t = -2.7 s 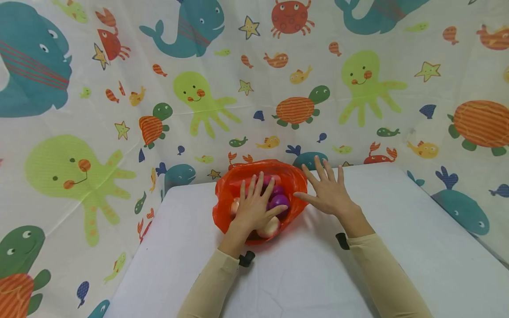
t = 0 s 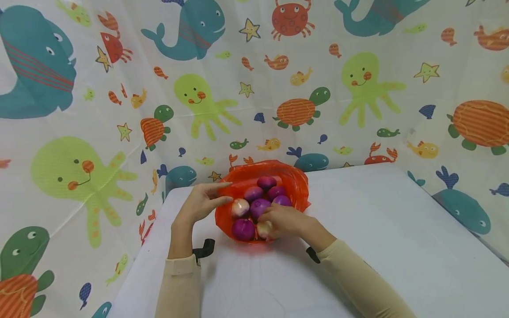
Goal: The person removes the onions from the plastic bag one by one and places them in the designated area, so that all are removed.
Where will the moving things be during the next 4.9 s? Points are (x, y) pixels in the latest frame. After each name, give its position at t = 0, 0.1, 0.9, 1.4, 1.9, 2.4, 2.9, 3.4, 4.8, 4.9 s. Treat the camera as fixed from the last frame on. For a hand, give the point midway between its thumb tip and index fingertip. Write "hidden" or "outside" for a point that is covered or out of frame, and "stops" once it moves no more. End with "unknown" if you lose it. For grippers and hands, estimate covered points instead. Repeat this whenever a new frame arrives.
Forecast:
white and purple onion: (266, 227) (267, 227) (271, 197) (292, 175) (316, 165) (330, 165) (347, 170) (356, 175) (383, 186) (383, 186)
right hand: (257, 234) (257, 235) (262, 201) (283, 177) (308, 165) (322, 163) (340, 167) (350, 170) (381, 180) (381, 180)

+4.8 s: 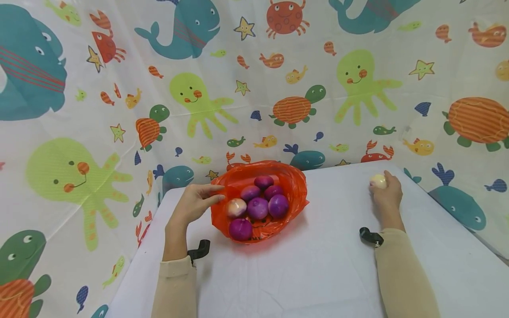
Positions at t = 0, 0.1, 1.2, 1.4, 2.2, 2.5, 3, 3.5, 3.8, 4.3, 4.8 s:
right hand: (378, 178) (378, 178) (363, 162) (349, 155) (310, 154) (296, 160) (277, 173) (265, 185) (263, 194) (266, 200) (268, 205)

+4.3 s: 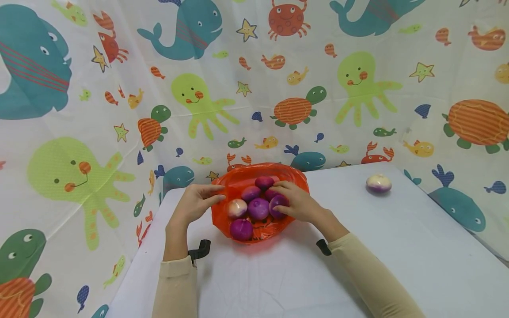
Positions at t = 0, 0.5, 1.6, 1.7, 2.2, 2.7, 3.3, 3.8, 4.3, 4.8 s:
purple onion: (279, 207) (279, 208) (279, 208) (279, 208) (278, 210) (277, 206) (281, 189) (293, 178) (307, 171) (323, 168)
right hand: (267, 201) (269, 206) (270, 209) (270, 209) (270, 211) (268, 207) (275, 189) (286, 179) (300, 171) (315, 166)

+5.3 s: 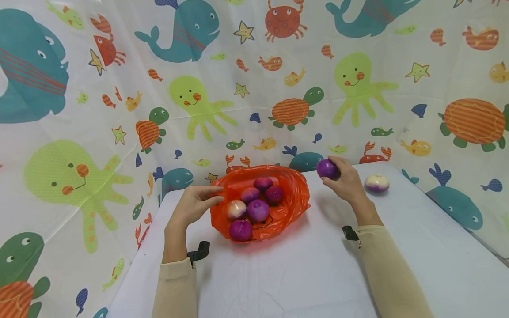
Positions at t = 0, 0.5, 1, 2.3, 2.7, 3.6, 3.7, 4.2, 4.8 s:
purple onion: (328, 170) (337, 173) (345, 177) (352, 183) (353, 185) stops
right hand: (321, 168) (330, 170) (339, 174) (346, 180) (348, 183) stops

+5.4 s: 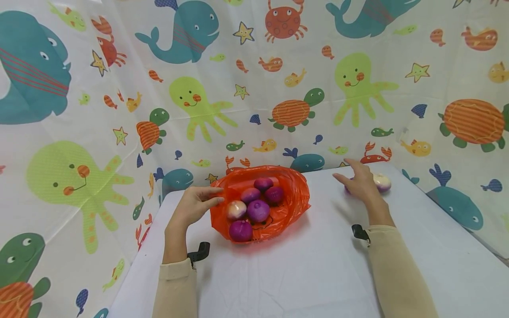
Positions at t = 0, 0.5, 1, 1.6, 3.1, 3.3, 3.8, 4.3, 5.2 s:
right hand: (335, 167) (314, 163) (292, 171) (268, 186) (233, 223) (232, 224) (229, 228) (227, 231) (227, 234)

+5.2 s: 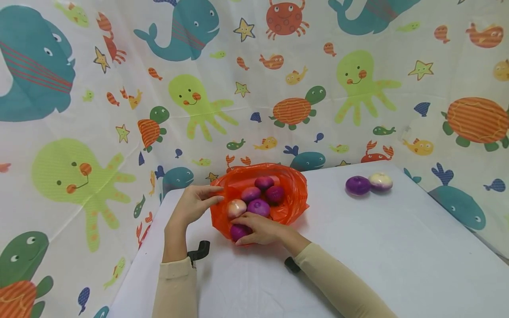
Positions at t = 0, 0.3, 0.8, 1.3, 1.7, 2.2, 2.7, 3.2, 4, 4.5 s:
magenta onion: (241, 231) (240, 230) (249, 215) (258, 201) (263, 196) (271, 188) (284, 179) (298, 173) (319, 169) (325, 170)
right hand: (229, 235) (229, 232) (237, 216) (246, 202) (252, 198) (259, 190) (274, 179) (286, 173) (307, 166) (315, 167)

